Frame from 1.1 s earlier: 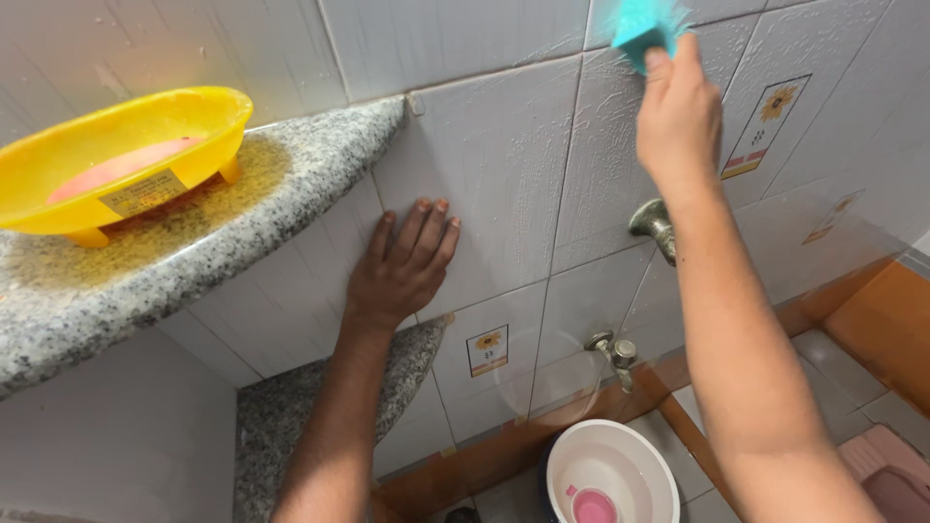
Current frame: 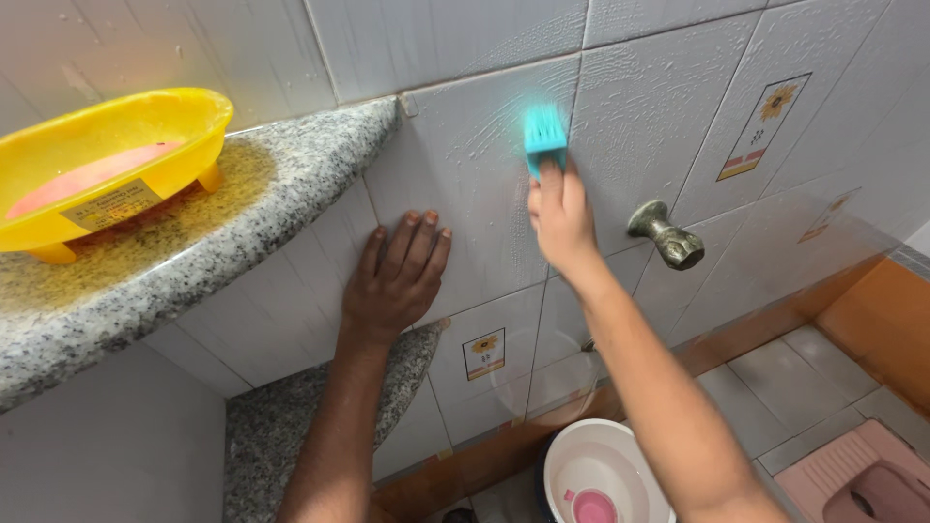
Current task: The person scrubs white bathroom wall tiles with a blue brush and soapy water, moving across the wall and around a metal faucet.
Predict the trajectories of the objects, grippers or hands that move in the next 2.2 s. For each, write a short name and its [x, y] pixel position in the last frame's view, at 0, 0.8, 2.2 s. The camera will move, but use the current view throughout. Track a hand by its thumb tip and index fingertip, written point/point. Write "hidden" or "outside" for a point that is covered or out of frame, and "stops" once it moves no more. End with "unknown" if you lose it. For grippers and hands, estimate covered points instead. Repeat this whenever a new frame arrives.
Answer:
blue scrub brush: [546, 150] [562, 309] [619, 278]
left hand: [437, 258]/[446, 233] [431, 262]/[442, 237] [416, 278]/[435, 243]
right hand: [553, 170]/[538, 189] [566, 284]/[557, 313] [601, 282]/[612, 284]

